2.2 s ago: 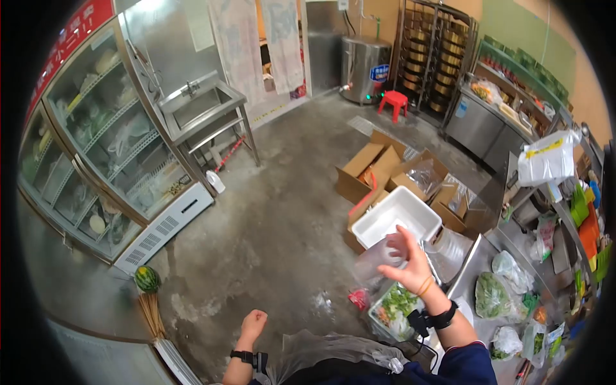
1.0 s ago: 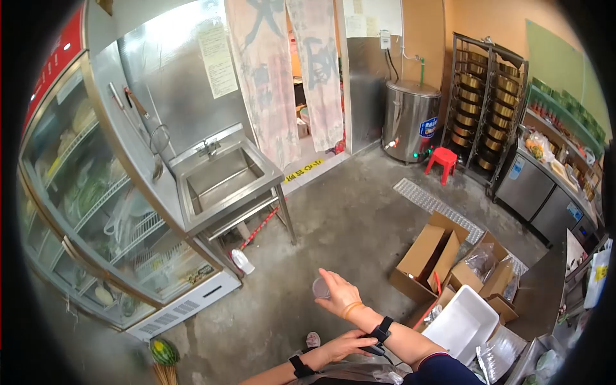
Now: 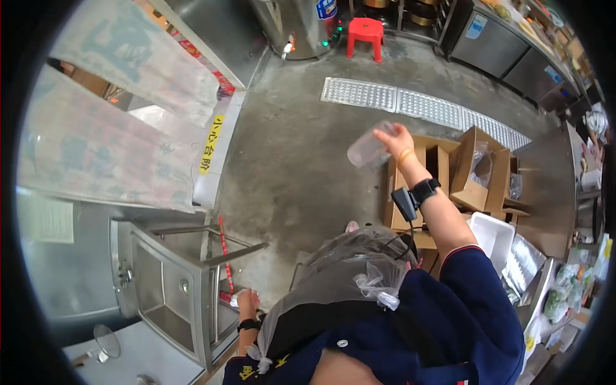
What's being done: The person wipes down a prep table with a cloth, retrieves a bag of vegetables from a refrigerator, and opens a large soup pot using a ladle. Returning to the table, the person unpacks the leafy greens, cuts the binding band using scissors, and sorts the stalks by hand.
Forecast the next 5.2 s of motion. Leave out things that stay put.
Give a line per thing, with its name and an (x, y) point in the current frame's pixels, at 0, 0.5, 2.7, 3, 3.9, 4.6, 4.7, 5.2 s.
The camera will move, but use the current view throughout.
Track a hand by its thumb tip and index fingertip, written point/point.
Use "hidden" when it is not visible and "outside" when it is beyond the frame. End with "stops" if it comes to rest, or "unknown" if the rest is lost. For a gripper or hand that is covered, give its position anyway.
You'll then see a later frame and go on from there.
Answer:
clear plastic cup: (372, 145) (365, 53) (363, 17) stops
left hand: (249, 286)/(252, 287) (264, 208)/(265, 210) unknown
right hand: (375, 130)/(393, 123) (365, 42)/(381, 43) unknown

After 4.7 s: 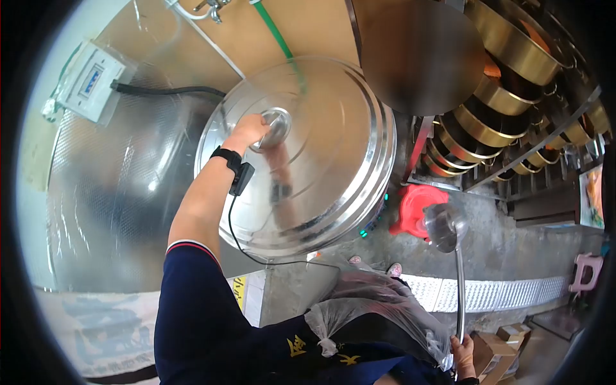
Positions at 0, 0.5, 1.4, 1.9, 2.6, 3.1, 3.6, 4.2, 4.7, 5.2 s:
long-handled steel ladle: (459, 269) (463, 264) (381, 233) (429, 272) (445, 278) (454, 270) (429, 241) (456, 252) (486, 252) (496, 261)
large round steel pot lid: (294, 149) (288, 148) (224, 153) (232, 140) (245, 150) (255, 158) (248, 159) (267, 163) (283, 153) (281, 158)
left hand: (268, 125)/(262, 124) (263, 118)/(255, 122) (186, 148)/(182, 149) (195, 134)/(192, 131) (211, 133)/(207, 129) (224, 132)/(222, 127) (211, 134)/(213, 131) (231, 135)/(230, 133) (268, 128)/(266, 129) (281, 131)/(280, 122)
right hand: (452, 334)/(456, 337) (439, 344)/(439, 346) (388, 264)/(398, 257) (423, 304)/(423, 308) (451, 316)/(449, 319) (458, 325)/(448, 316) (427, 291)/(431, 284) (451, 316)/(442, 305) (464, 347)/(458, 334) (477, 350)/(467, 343)

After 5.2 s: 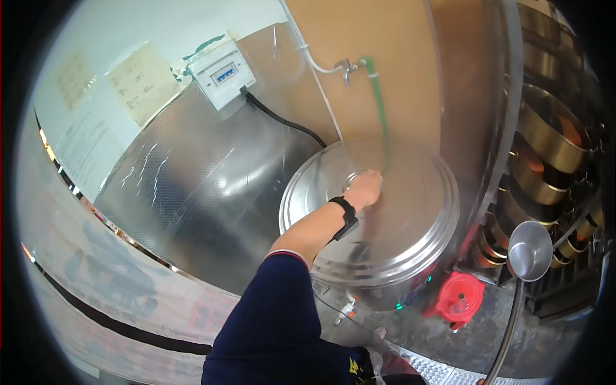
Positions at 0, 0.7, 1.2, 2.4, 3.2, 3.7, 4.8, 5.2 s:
long-handled steel ladle: (518, 303) (491, 351) (471, 354) hidden hidden hidden hidden hidden
left hand: (377, 186)/(378, 179) (425, 380)/(427, 374) outside (342, 370)/(349, 368) outside/(365, 382) outside unknown
right hand: outside/(482, 384) outside outside unknown

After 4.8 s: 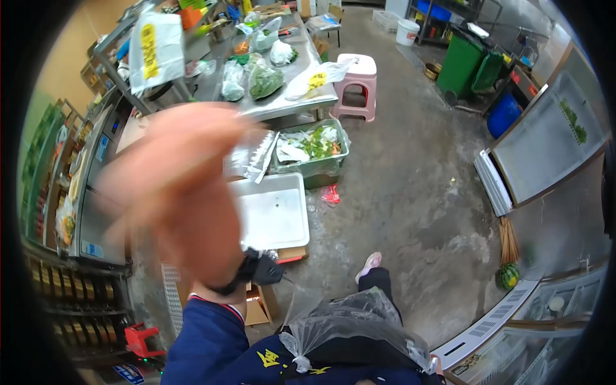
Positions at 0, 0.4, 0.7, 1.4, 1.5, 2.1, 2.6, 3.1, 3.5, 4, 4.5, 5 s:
white plastic bag with yellow label: (316, 79) (316, 79) (316, 79) (316, 79) (316, 79) (316, 79) (295, 80) (306, 86) stops
red binding band: hidden hidden hidden (277, 45) (277, 45) (277, 45) (277, 45) (277, 45) (277, 45) (277, 45) (285, 44) (294, 43)
left hand: (224, 201)/(254, 161) (508, 5)/outside outside outside outside (303, 27)/(301, 29) (297, 70)/(292, 74) (307, 58)/(301, 61) (311, 57)/(304, 57) (320, 48)/(316, 48) (305, 50)/(306, 51) (305, 50)/(306, 50)
right hand: (423, 353)/(422, 354) (458, 223)/(458, 224) (447, 156)/(447, 156) (411, 76)/(410, 77) (403, 66)/(402, 67) (345, 41)/(344, 43) (304, 45)/(303, 45) (304, 44)/(302, 43) (305, 44)/(302, 42) (311, 24)/(307, 24) (288, 43)/(278, 39) (293, 37)/(283, 38)

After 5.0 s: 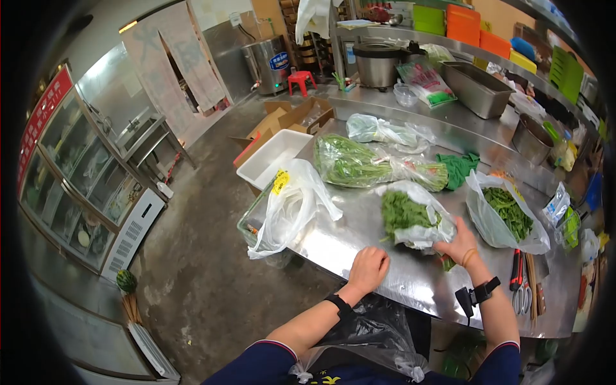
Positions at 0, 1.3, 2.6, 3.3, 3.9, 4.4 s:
thin white plastic wrapping bag: (424, 219) (430, 199) stops
bunch of leafy greens: (412, 219) (421, 227) (417, 226) (421, 233) (459, 217) (462, 242)
red binding band: (445, 259) (429, 258) (431, 255) (422, 247) (434, 208) (443, 230)
grey-handled scissors: (523, 291) (507, 327) (457, 298) (495, 268) (501, 281) (501, 281)
left hand: (387, 257)/(383, 257) (423, 247)/(406, 236) (438, 277)/(435, 251) (401, 283)/(396, 260) (442, 240)/(444, 235) (444, 265)/(440, 264)
right hand: (440, 241)/(448, 219) (513, 327)/(509, 317) (458, 301)/(451, 298) (484, 276)/(492, 261) (470, 253)/(469, 243) (481, 281)/(495, 268)

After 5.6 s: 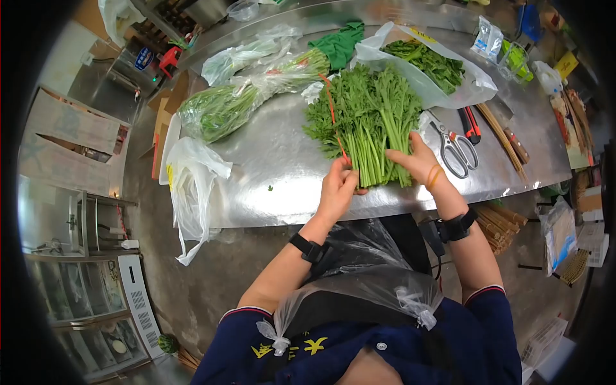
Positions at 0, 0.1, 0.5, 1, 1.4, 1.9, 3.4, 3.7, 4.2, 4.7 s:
bunch of leafy greens: (366, 123) (367, 122) (360, 125) (355, 123) (351, 129) (352, 129) (351, 119) stops
red binding band: (336, 130) (335, 129) (328, 129) (320, 132) (316, 132) (319, 137) (282, 141) stops
handful of leafy green stalks: hidden hidden (401, 104) (381, 119) (386, 120) (408, 100) (259, 167) (294, 126) (277, 141) (277, 141)
single leafy green stalk: hidden hidden hidden hidden hidden hidden (275, 184) (307, 148) (272, 161) (246, 206)
left hand: (356, 168)/(355, 159) (357, 169)/(357, 160) (355, 160)/(359, 159) (358, 163)/(358, 162) (362, 159)/(362, 159) (361, 159)/(361, 162) (271, 186)/(278, 187) (307, 141)/(312, 140) (282, 187)/(289, 183) (253, 202)/(265, 197)
right hand: (388, 151)/(403, 134) (380, 154)/(405, 136) (404, 142)/(410, 121) (378, 152)/(396, 129) (392, 145)/(400, 127) (424, 135)/(416, 124) (313, 176)/(313, 152) (338, 150)/(338, 126) (326, 168)/(326, 160) (292, 196)/(294, 192)

